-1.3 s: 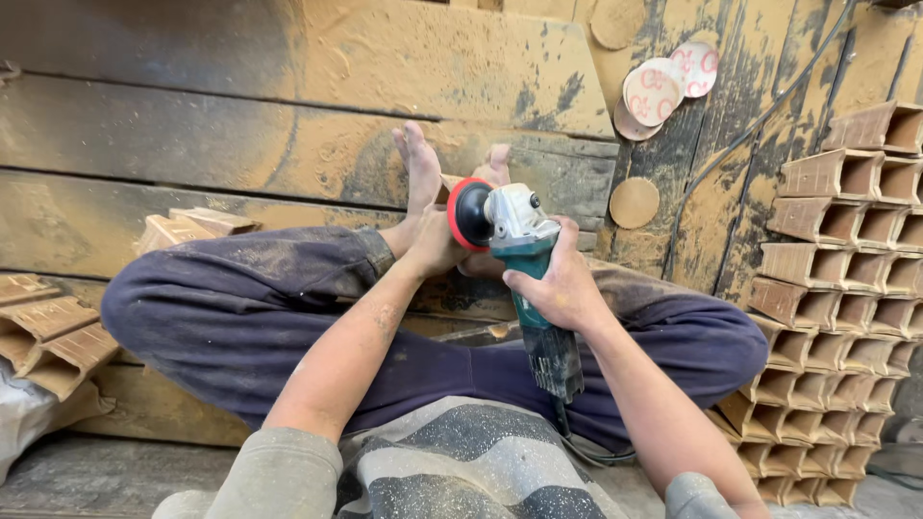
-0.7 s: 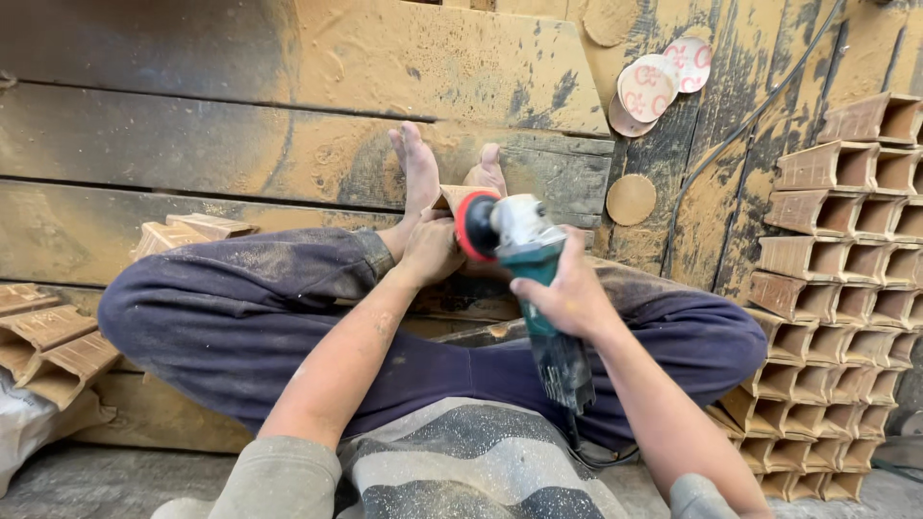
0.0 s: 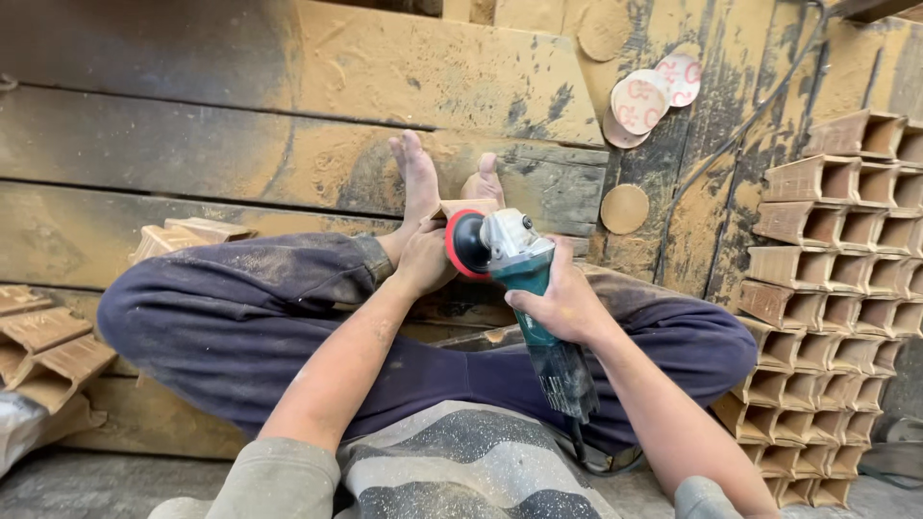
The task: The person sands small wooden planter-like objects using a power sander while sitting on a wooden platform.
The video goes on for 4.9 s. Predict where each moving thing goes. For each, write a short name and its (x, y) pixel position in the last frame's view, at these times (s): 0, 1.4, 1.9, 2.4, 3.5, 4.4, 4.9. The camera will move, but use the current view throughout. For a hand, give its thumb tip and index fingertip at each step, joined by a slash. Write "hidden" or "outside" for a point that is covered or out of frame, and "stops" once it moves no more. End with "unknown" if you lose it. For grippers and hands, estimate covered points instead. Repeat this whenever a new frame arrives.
teal power sander with red pad: (529, 293) (590, 285) (597, 280) (569, 268) (530, 248) (537, 266) (536, 280)
small tapered wooden planter: (461, 211) hidden hidden hidden (448, 193) (458, 190) (463, 198)
left hand: (464, 252)/(457, 247) (546, 223)/(530, 192) (519, 174)/(501, 160) unknown
right hand: (504, 294)/(543, 241) (574, 321)/(612, 282) (582, 318)/(626, 273) (558, 301)/(605, 259) (504, 249)/(554, 192) (510, 265)/(560, 213) (509, 277)/(561, 224)

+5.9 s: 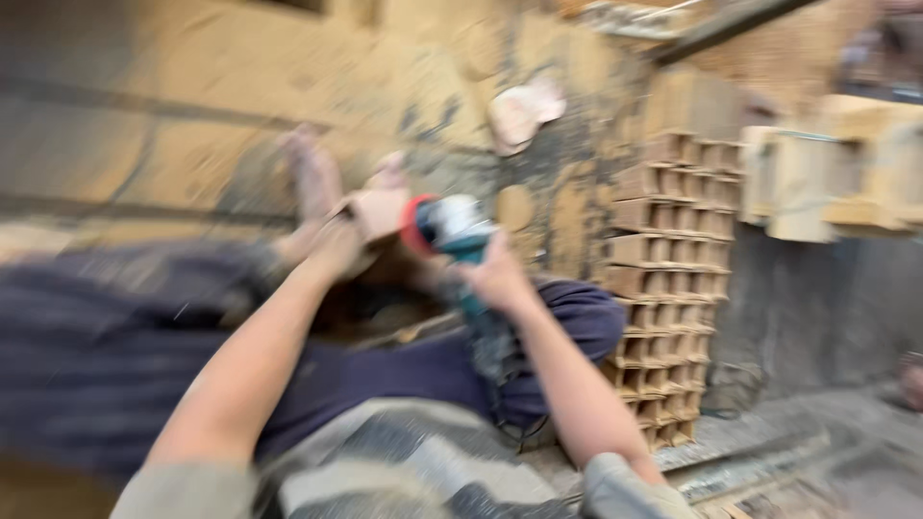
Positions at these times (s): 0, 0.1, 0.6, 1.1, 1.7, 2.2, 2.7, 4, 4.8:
teal power sander with red pad: (469, 274) (476, 279) (477, 275) (469, 283) (486, 287) (494, 281) (424, 283) (444, 258) (486, 307)
small tapered wooden planter: (376, 213) (381, 220) (388, 219) (389, 217) (378, 197) (332, 199) outside hidden hidden
small tapered wooden planter: outside outside outside outside outside outside outside outside (365, 210)
left hand: (382, 251)/(367, 243) (379, 252)/(367, 246) (387, 247)/(381, 246) (397, 253)/(382, 245) (386, 234)/(367, 204) (320, 252)/(301, 253) outside outside (368, 223)/(343, 212)
right hand: (445, 269)/(481, 240) (455, 265)/(488, 240) (454, 268)/(493, 231) (442, 278)/(482, 232) (463, 284)/(504, 243) (477, 273)/(512, 237) (327, 231)/(238, 195) (323, 269)/(293, 199) (471, 317)/(507, 278)

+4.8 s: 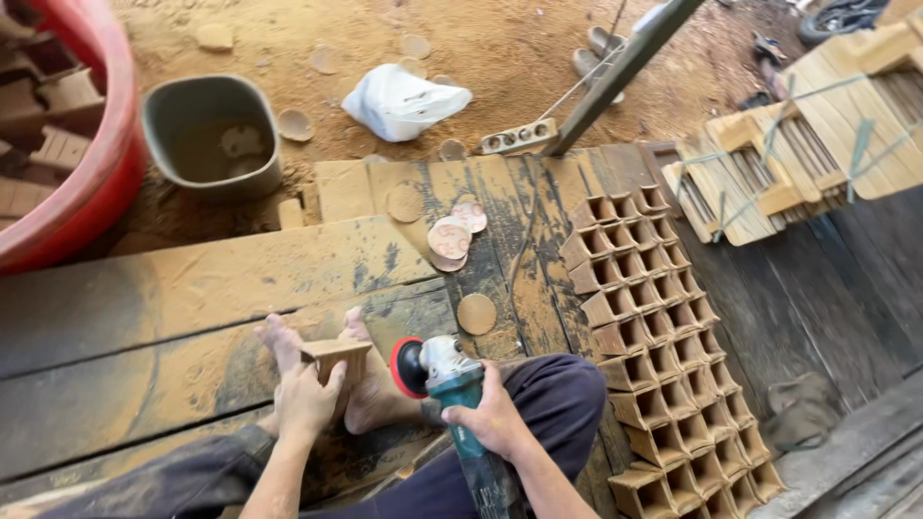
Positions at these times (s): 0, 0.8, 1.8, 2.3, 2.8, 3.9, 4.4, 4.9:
teal power sander with red pad: (459, 404) (421, 387) (427, 373) (402, 386) (399, 405) (439, 392) (434, 401) (448, 404)
small tapered wooden planter: (335, 360) (326, 370) (335, 363) (318, 361) (320, 366) (352, 377) (349, 382) (338, 384)
left hand: (340, 370)/(320, 369) (357, 387)/(340, 356) (352, 394)/(347, 381) (355, 398)/(353, 387) (353, 401)/(350, 400) (362, 410)/(348, 410) (360, 410)/(350, 414) (349, 399)/(331, 379)
right hand: (445, 417)/(471, 371) (399, 394)/(429, 339) (404, 371)/(437, 333) (377, 396)/(404, 343) (380, 404)/(405, 355) (418, 391)/(447, 352) (411, 405)/(438, 361) (425, 407)/(460, 359)

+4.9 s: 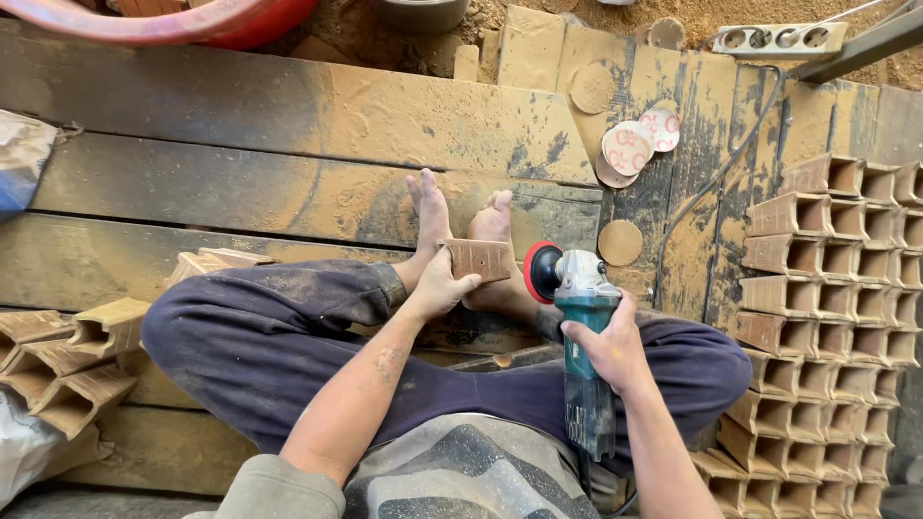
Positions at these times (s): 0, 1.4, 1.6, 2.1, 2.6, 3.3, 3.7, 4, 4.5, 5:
teal power sander with red pad: (584, 329) (581, 313) (568, 300) (527, 286) (558, 287) (561, 298) (550, 302) (563, 306) (573, 307) (550, 313)
small tapered wooden planter: (480, 261) (478, 252) (475, 239) (456, 228) (478, 241) (465, 245) (463, 238) (471, 241) (487, 248) (485, 248)
left hand: (483, 278)/(471, 252) (482, 265)/(475, 214) (479, 261)/(482, 230) (489, 274)/(482, 257) (495, 270)/(483, 261) (488, 277)/(472, 267) (474, 281)/(464, 273) (489, 272)/(476, 258) (494, 282)/(482, 276) (489, 281)/(479, 276)
right hand: (564, 323)/(613, 290) (567, 308)/(600, 275) (549, 292)/(586, 254) (505, 288)/(547, 238) (538, 279)/(584, 250) (543, 296)/(584, 260) (531, 299)/(570, 263) (547, 299)/(589, 267) (551, 302)/(597, 271) (529, 313)/(568, 271)

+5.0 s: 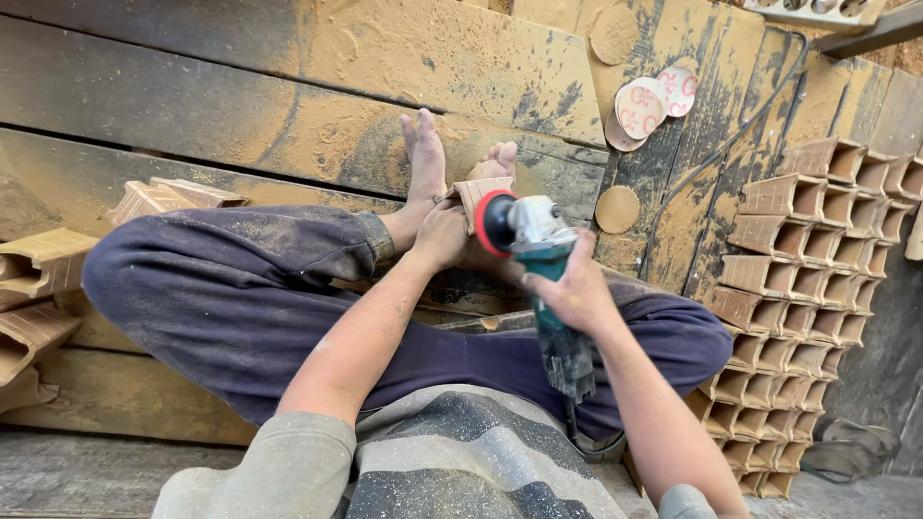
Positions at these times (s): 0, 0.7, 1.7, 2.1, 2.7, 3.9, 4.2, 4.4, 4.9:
teal power sander with red pad: (548, 277) (589, 276) (529, 244) (560, 246) (545, 259) (533, 282) (583, 279) (587, 302) (571, 282)
small tapered wooden planter: (477, 200) (485, 208) (455, 172) (478, 191) (463, 188) (471, 196) (485, 214) (479, 214) (477, 200)
left hand: (479, 236)/(469, 230) (498, 243)/(482, 219) (485, 235)/(473, 220) (493, 231)/(479, 209) (491, 234)/(474, 228) (475, 244)/(468, 233) (487, 245)/(475, 233) (490, 252)/(478, 219) (484, 220)/(475, 192)
right hand: (526, 276)/(570, 234) (563, 271)/(609, 240) (506, 246)/(555, 192) (538, 234)/(586, 199) (522, 253)/(568, 211) (506, 287)/(547, 233) (556, 264)/(597, 236) (567, 292)/(613, 265) (550, 269)/(602, 226)

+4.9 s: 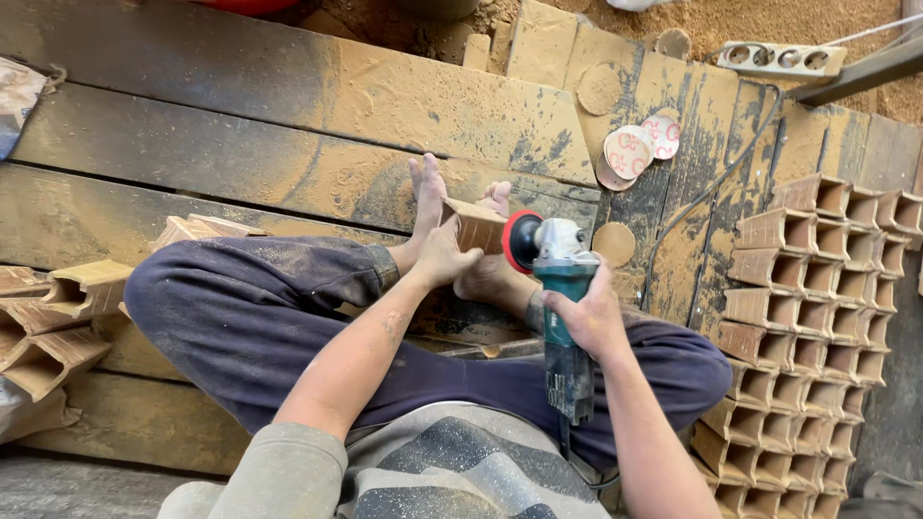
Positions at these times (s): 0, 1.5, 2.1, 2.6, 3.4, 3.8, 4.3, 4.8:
teal power sander with red pad: (564, 300) (532, 287) (528, 293) (535, 308) (541, 305) (589, 319) (581, 309) (510, 288)
small tapered wooden planter: (477, 228) (464, 219) (468, 217) (470, 232) (472, 239) (477, 243) (453, 223) outside
left hand: (484, 246)/(476, 221) (485, 261)/(476, 256) (479, 268)/(470, 260) (480, 271)/(473, 263) (479, 276)/(469, 265) (479, 266)/(472, 241) (454, 257)/(438, 205) outside
right hand: (543, 287)/(592, 248) (512, 279)/(556, 241) (505, 291)/(549, 251) (516, 297)/(556, 264) (520, 296)/(562, 264) (567, 305)/(611, 280) (570, 309)/(605, 280) (447, 219)/(377, 187)

